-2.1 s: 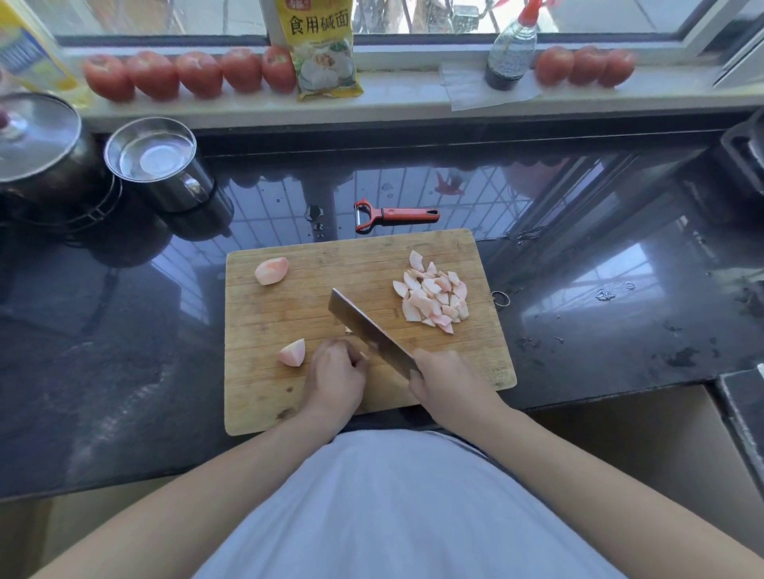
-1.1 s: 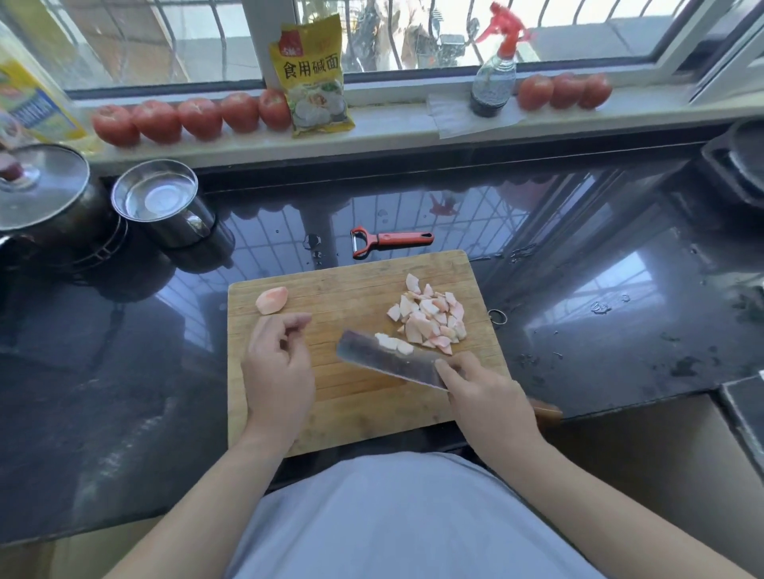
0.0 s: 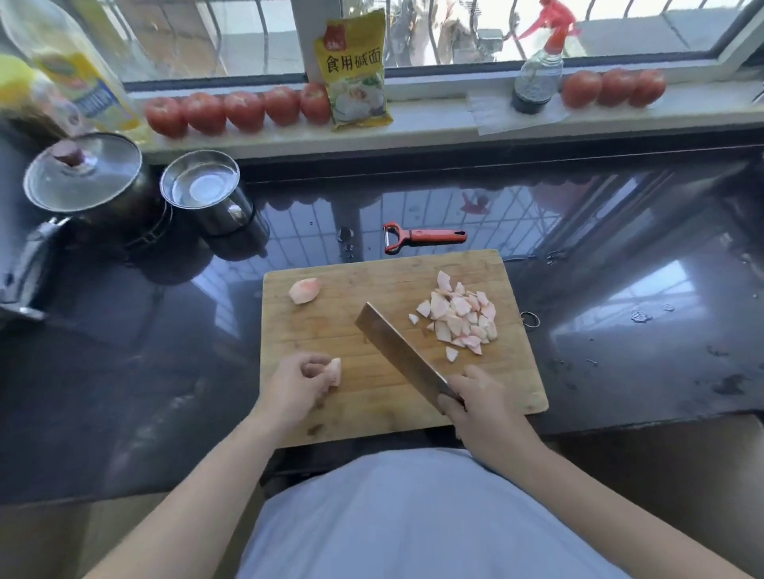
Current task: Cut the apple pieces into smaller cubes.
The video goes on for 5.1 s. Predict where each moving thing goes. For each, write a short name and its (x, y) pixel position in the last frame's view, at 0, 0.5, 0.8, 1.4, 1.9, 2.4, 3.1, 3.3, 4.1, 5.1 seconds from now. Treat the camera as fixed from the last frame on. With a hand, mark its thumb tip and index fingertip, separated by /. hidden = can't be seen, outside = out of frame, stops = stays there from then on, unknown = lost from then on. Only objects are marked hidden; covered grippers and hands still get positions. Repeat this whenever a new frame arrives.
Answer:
cleaver with wooden handle: (409, 359) (422, 361) (418, 361) (411, 374) (402, 377) (401, 385) (395, 378) (386, 366) (414, 384) (411, 385)
angular peeled apple wedge: (333, 371) (381, 384) (380, 387) (385, 377) stops
left hand: (339, 364)/(334, 361) (380, 374)/(366, 380) (373, 380)/(367, 363) (383, 362)/(379, 368) (398, 365)/(381, 370) (393, 374)/(390, 371) (394, 379)/(390, 368) (398, 373)/(388, 367) (389, 363)/(377, 369) (384, 368)/(380, 374)
right hand: (441, 393)/(446, 412) (449, 391)/(458, 414) (448, 392)/(456, 415) (445, 402)/(448, 416) (457, 420)/(463, 431) (464, 430)/(464, 436) (463, 454)/(457, 436) (445, 411)/(437, 410) (464, 425)/(467, 435) (465, 422)/(468, 434)

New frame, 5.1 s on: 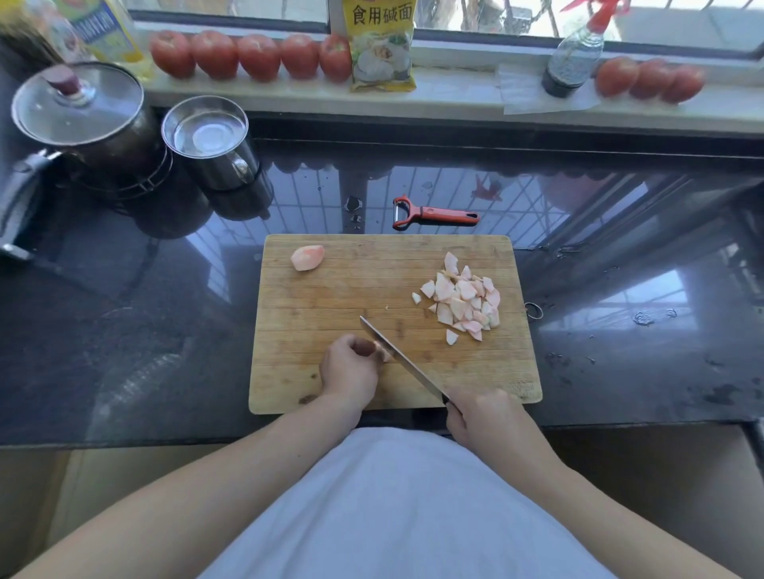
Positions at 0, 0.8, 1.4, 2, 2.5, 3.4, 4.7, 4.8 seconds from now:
cleaver with wooden handle: (409, 364) (408, 354) (408, 361) (410, 358) (386, 337) (415, 351) (408, 363) (396, 346)
left hand: (383, 344)/(378, 350) (379, 344)/(376, 356) (377, 345)/(379, 354) (376, 345)/(379, 352) (379, 343)/(382, 350) (386, 353)/(379, 357) (388, 356)/(386, 363) (389, 356)/(387, 363)
right hand: (460, 405)/(462, 418) (449, 390)/(458, 407) (458, 403)/(458, 413) (454, 393)/(461, 407) (430, 372)/(431, 385) (448, 392)/(457, 414) (446, 403)/(450, 418) (433, 389)/(434, 405)

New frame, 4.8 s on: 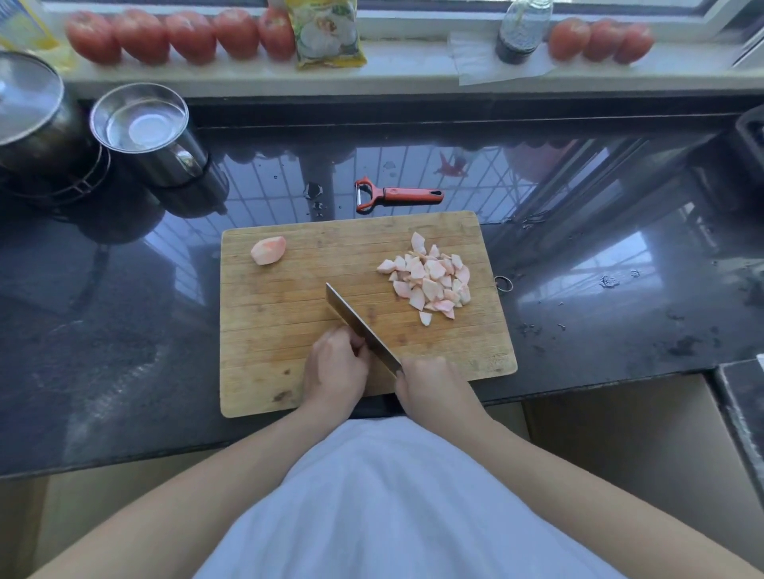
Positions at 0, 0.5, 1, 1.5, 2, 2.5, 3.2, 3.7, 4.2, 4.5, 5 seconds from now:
cleaver with wooden handle: (368, 333) (385, 353) (365, 335) (377, 347) (409, 325) (456, 328) (402, 318) (381, 308) (354, 341) (349, 338) (342, 332)
rounded peeled apple wedge: (269, 249) (269, 249) (269, 249) (269, 249) (269, 249) (269, 249) (303, 294) (317, 337) (325, 335) (326, 333) (303, 340)
left hand: (362, 343)/(360, 351) (355, 345)/(355, 352) (356, 345)/(356, 352) (283, 332)/(296, 333) (283, 293)/(300, 287) (413, 305)/(428, 295) (314, 290)/(306, 292) (328, 323)/(309, 329) (328, 321)/(313, 334) (335, 313)/(315, 334) (305, 329)/(297, 332)
right hand: (408, 371)/(410, 387) (428, 387)/(426, 392) (409, 368)/(409, 383) (418, 369)/(428, 387) (471, 350)/(457, 335) (511, 365)/(488, 344) (434, 354)/(431, 362) (417, 346)/(418, 358) (407, 367)/(410, 373) (412, 367)/(409, 372) (392, 357)/(394, 369)

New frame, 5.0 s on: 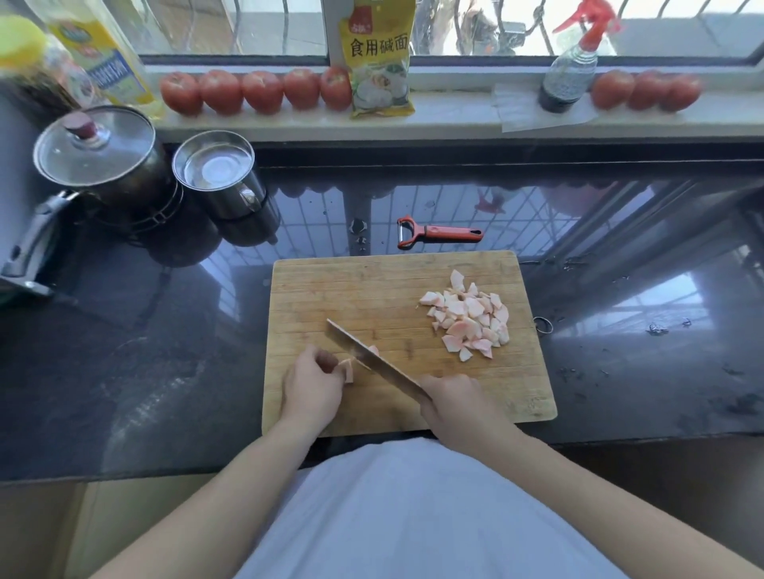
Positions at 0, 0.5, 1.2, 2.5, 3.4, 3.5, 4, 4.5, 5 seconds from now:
cleaver with wooden handle: (382, 365) (442, 358) (423, 369) (417, 373) (418, 373) (417, 373) (416, 360) (417, 373) (414, 364)
small peeled apple chunk: (372, 352) (383, 360) (395, 366) stops
left hand: (346, 359)/(338, 362) (386, 359)/(385, 347) (394, 354)/(382, 367) (393, 365)/(392, 375) (392, 363)/(387, 371) (392, 363)/(387, 372) (387, 365)/(389, 374) stops
right hand: (429, 394)/(432, 407) (479, 401)/(480, 419) (458, 406)/(462, 420) (464, 420)/(462, 424) (461, 417)/(461, 424) (462, 418)/(462, 425) (455, 403)/(453, 411) (459, 420)/(459, 427) (455, 409)/(456, 415)

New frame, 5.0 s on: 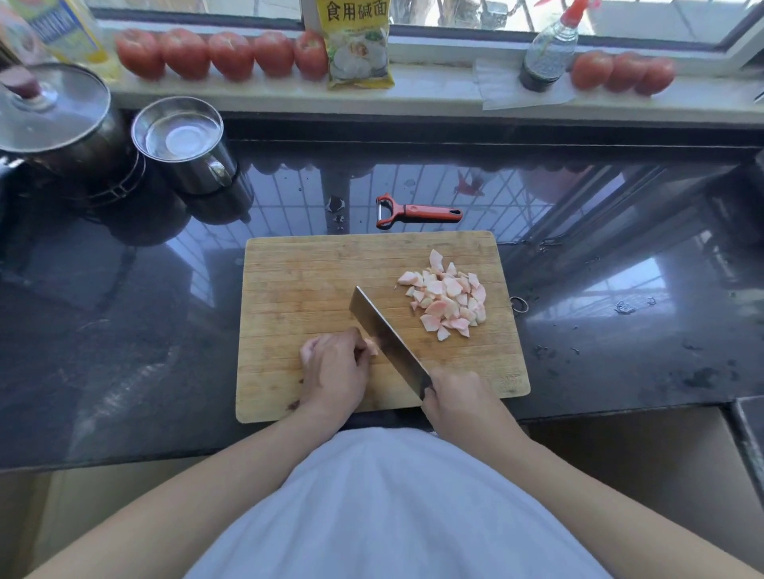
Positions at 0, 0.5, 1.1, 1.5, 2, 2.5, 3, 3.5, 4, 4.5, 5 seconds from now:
cleaver with wooden handle: (393, 343) (380, 343) (389, 353) (365, 331) (380, 359) (438, 312) (416, 327) (414, 341) (409, 347) (403, 354) (408, 371)
rounded peeled apple wedge: (308, 351) (308, 351) (308, 351) (308, 351) (308, 351) (317, 357) (344, 356) (341, 365) (346, 373) (379, 361) (376, 360)
left hand: (364, 347)/(366, 356) (362, 346)/(369, 353) (360, 345)/(368, 354) (361, 347)/(367, 354) (286, 317)/(298, 314) (319, 358)/(318, 329) (343, 361)/(340, 357) (321, 380)/(325, 376) (339, 369)/(340, 372) (379, 356)/(370, 367) (379, 357)/(371, 368)
right hand: (433, 387)/(434, 393) (423, 384)/(421, 390) (435, 395)/(434, 405) (413, 374)/(408, 377) (423, 390)/(428, 401) (468, 354)/(470, 372) (447, 370)/(452, 389) (448, 382)/(449, 402) (441, 387)/(441, 402) (439, 394)/(449, 410) (450, 407)/(454, 420)

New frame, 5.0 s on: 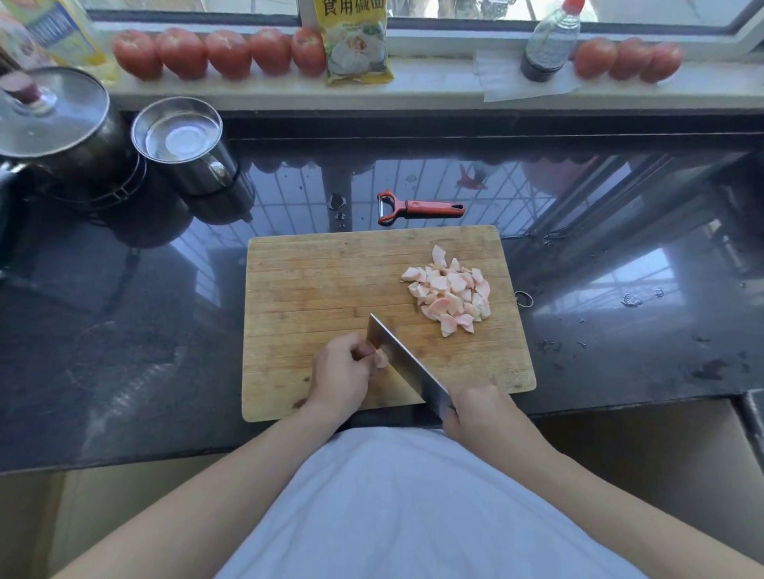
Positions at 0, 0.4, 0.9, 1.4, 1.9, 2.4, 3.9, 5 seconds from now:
cleaver with wooden handle: (412, 368) (408, 348) (396, 355) (402, 347) (402, 356) (389, 334) (400, 356) (395, 354)
right hand: (454, 404)/(459, 416) (446, 393)/(451, 406) (437, 395)/(439, 405) (444, 389)/(450, 403) (446, 395)/(448, 407) (426, 376)/(429, 390) (442, 394)/(453, 412) (439, 393)/(444, 407)

